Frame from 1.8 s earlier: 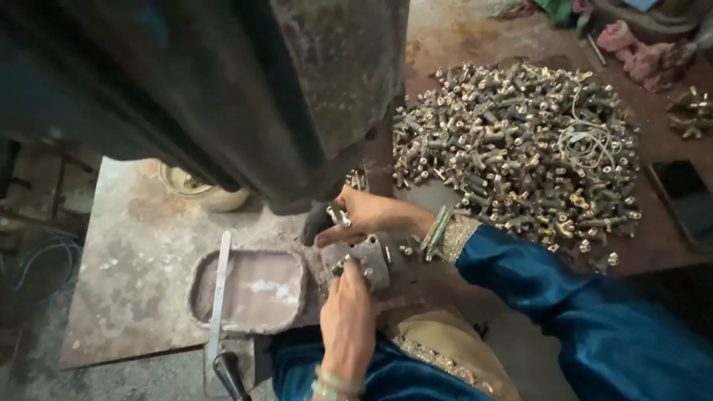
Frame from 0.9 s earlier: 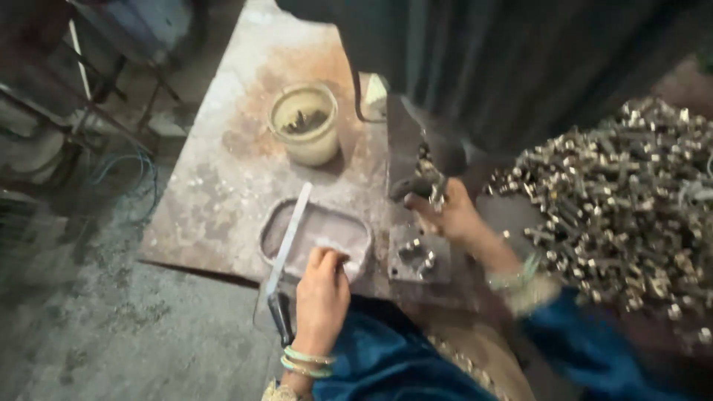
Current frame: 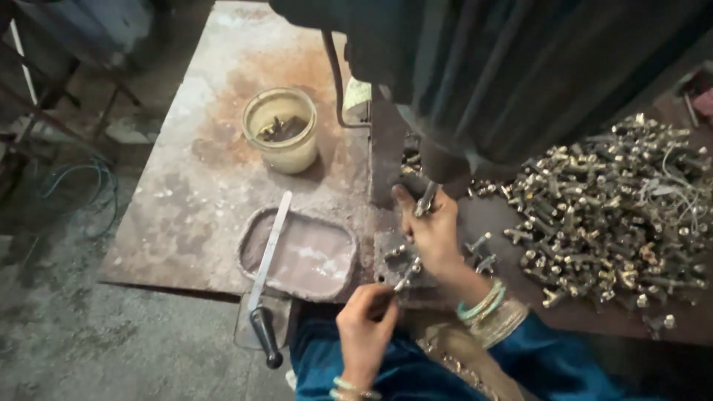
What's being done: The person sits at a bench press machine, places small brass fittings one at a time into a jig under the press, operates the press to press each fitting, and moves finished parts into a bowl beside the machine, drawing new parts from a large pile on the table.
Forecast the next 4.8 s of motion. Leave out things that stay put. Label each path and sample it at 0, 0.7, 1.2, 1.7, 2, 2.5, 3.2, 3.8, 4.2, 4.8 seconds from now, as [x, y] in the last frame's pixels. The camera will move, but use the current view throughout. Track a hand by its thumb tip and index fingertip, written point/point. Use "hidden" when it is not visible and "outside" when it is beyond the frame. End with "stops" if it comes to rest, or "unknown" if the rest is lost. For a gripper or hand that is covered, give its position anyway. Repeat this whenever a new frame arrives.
round yellowish plastic bowl: [281, 130] [281, 130] [281, 130] [281, 130] [281, 130] [292, 116] [319, 164] stops
Y-shaped brass fitting: [426, 200] [433, 198] [430, 202] [437, 223] [394, 281] [293, 118] hidden hidden hidden hidden
Y-shaped brass fitting: [405, 262] [405, 262] [405, 262] [405, 262] [405, 262] [416, 247] [431, 208] [440, 213] [449, 200] [451, 190]
left hand: [394, 297]/[390, 287] [401, 260]/[400, 237] [398, 254]/[381, 223] [398, 261]/[400, 240] [408, 279]/[406, 268] [308, 137]/[306, 125] [340, 201]/[342, 182] [413, 308]/[408, 277] [423, 307]/[416, 281] [457, 263]/[458, 253]
right hand: [398, 191]/[401, 197] [406, 188]/[406, 191] [401, 194]/[412, 218] [416, 219]/[424, 219] [426, 324]/[434, 281] [438, 283]/[427, 277] [426, 226]/[416, 214] [431, 230]/[425, 214] [435, 213]/[426, 197] [433, 213]/[431, 196]

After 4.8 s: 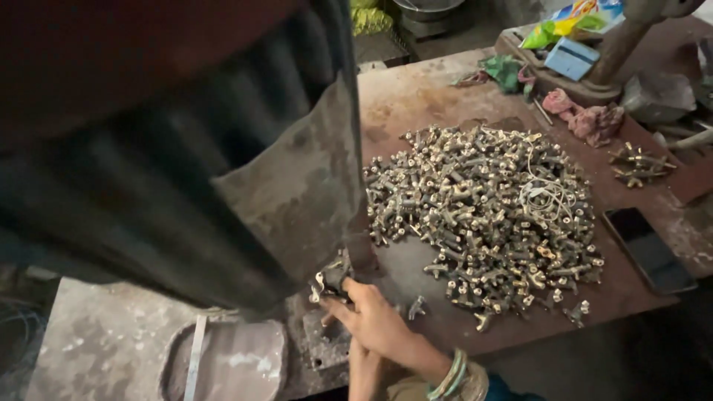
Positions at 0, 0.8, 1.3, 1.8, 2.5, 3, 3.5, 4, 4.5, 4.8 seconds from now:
Y-shaped brass fitting: [321, 285] [316, 302] [312, 310] [293, 308] [284, 312] [289, 308] [302, 310] [301, 318] [299, 309] [297, 306]
thin applicator stick: hidden hidden hidden [249, 388] [321, 382] [329, 366] hidden hidden hidden hidden
left hand: [385, 330]/[384, 317] [344, 384]/[338, 340] [387, 333]/[382, 312] outside/[250, 387] [321, 394]/[316, 385] [333, 380]/[325, 374] [335, 363]/[334, 333] [325, 344]/[314, 329] [303, 365]/[287, 341] [308, 343]/[302, 323]
right hand: [325, 304]/[323, 283] [328, 295]/[314, 286] [328, 303]/[313, 290] [329, 305]/[319, 292] [327, 304]/[315, 298] [324, 302]/[314, 296] [328, 306]/[318, 301] [325, 307]/[315, 305] [329, 304]/[318, 302] [346, 306]/[336, 299]

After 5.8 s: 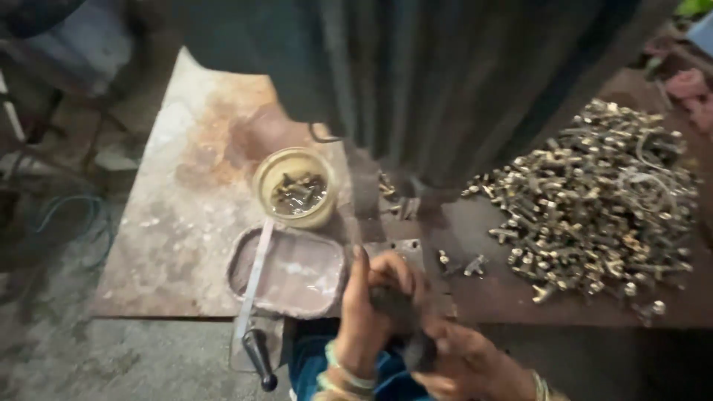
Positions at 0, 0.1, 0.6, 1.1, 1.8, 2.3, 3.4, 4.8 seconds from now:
Y-shaped brass fitting: [395, 268] [395, 268] [395, 268] [395, 268] [395, 268] [392, 262] [385, 214] [386, 218]
Y-shaped brass fitting: [476, 266] [476, 266] [476, 266] [476, 266] [476, 266] [476, 266] hidden [390, 264]
left hand: [357, 247]/[402, 288] [358, 255]/[379, 315] [386, 288]/[407, 311] [423, 284]/[445, 329] [378, 284]/[378, 276] [374, 286]/[369, 278] [479, 264]/[464, 240] [429, 263]/[426, 251]
right hand: [435, 346]/[406, 333] [433, 343]/[405, 343] [464, 342]/[439, 351] [467, 348]/[451, 336] [422, 287]/[414, 261] [424, 275]/[411, 270] [393, 224]/[385, 225] [402, 225]/[382, 214]

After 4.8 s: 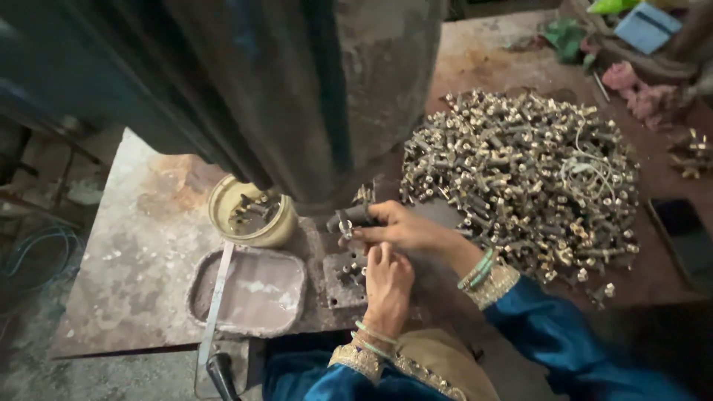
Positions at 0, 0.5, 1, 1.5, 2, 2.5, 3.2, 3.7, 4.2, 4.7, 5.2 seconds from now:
Y-shaped brass fitting: [345, 227] [357, 221] [362, 222] [361, 217] [356, 220] [353, 222] [359, 227] [371, 262] [252, 212] hidden hidden
thin applicator stick: hidden [300, 315] [290, 293] [328, 295] [346, 284] hidden hidden hidden hidden hidden hidden
left hand: [398, 268]/[395, 256] [298, 326]/[306, 309] [286, 311]/[290, 298] [325, 306]/[324, 296] [364, 300]/[356, 294] [349, 283]/[344, 262] [321, 281]/[307, 259] [342, 287]/[344, 269] [247, 221]/[225, 197] [316, 343]/[307, 332] [398, 300]/[380, 256]
right hand: [356, 235]/[338, 224] [354, 235]/[341, 231] [357, 237]/[344, 224] [358, 232]/[347, 230] [357, 234]/[345, 224] [353, 233]/[341, 225] [361, 234]/[352, 234] [374, 266]/[366, 258] [427, 170]/[429, 160] [396, 152]/[393, 136] [425, 283]/[422, 237]

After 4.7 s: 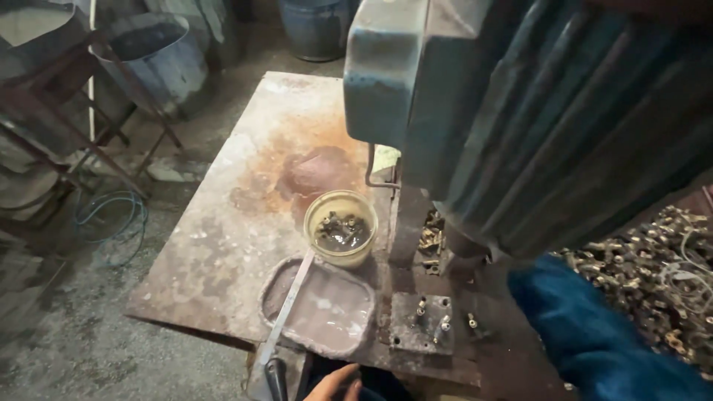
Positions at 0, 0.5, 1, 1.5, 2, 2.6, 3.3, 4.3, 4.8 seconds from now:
dark cloth finger sleeve: hidden [493, 336] [462, 350] [462, 344] [451, 342] [430, 367] [409, 354] [422, 346] [404, 346]
left hand: [357, 379]/[351, 364] [495, 364]/[487, 314] [440, 369]/[456, 333] [455, 373]/[446, 330] [451, 361]/[428, 328] [367, 316]/[419, 315] [405, 323]/[412, 322] [421, 307]/[430, 307] [388, 324]/[402, 318]
right hand: [479, 212]/[478, 196] [503, 353]/[506, 304] [467, 357]/[464, 307] [472, 338]/[477, 298] [470, 352]/[455, 315] [436, 371]/[514, 330] [452, 375]/[426, 352] unknown

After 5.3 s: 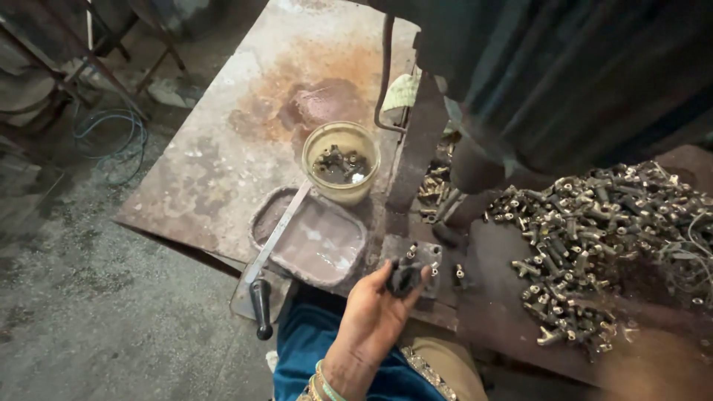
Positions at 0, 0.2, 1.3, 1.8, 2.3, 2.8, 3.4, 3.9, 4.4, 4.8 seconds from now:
dark cloth finger sleeve: [404, 276] [412, 276] [477, 263] [490, 267] [496, 290] [510, 284] [477, 305] [474, 310] stops
left hand: [385, 261]/[402, 262] [388, 257]/[408, 257] [483, 256]/[484, 257] [500, 266]/[499, 253] [505, 289]/[510, 276] [519, 316]/[530, 302] [452, 230]/[499, 271] [415, 237]/[477, 266] [426, 254]/[448, 309] [426, 251]/[482, 283]

